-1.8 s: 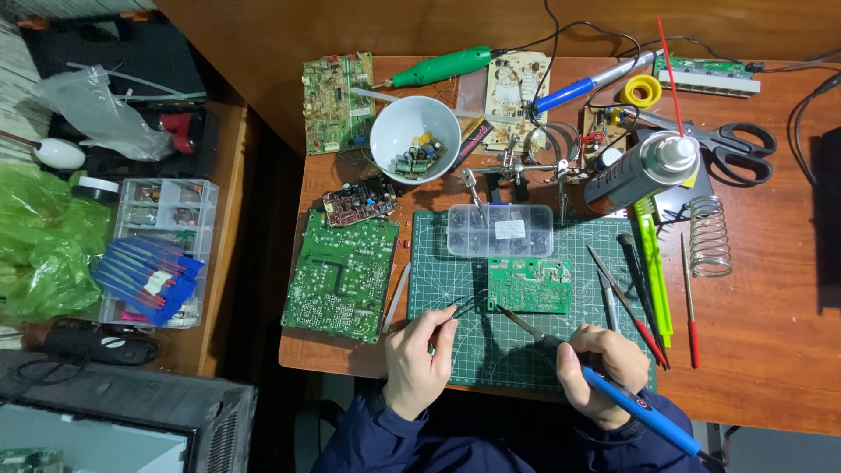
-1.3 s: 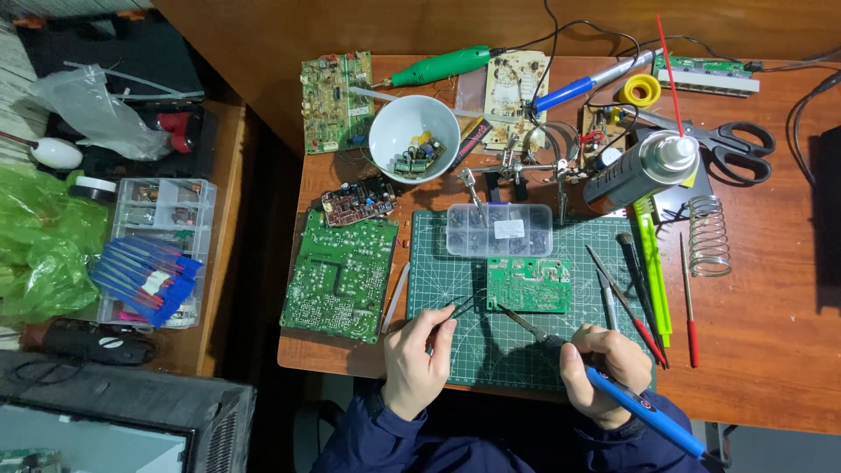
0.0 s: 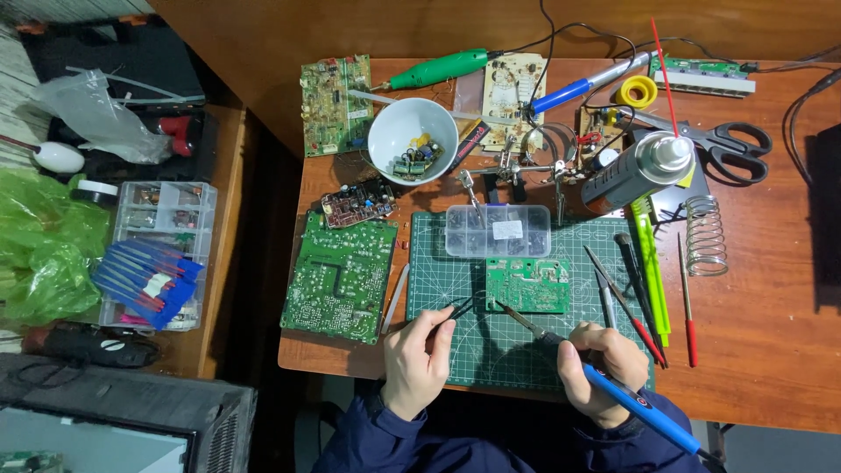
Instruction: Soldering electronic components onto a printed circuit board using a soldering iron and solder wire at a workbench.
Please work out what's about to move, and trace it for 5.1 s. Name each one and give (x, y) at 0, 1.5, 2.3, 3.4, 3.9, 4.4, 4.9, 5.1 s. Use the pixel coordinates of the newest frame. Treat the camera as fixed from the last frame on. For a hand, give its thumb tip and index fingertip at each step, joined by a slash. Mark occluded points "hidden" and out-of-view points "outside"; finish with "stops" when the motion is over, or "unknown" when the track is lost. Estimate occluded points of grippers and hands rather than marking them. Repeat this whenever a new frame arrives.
black curved tweezers: (452, 314) (451, 314) (452, 313) (467, 308) stops
left hand: (448, 324)/(453, 311) (448, 323)/(451, 309) (448, 324)/(451, 311) (459, 316)/(463, 315) (461, 317)/(471, 311) (462, 317)/(470, 311) (461, 317)/(466, 316) (462, 316)/(474, 310)

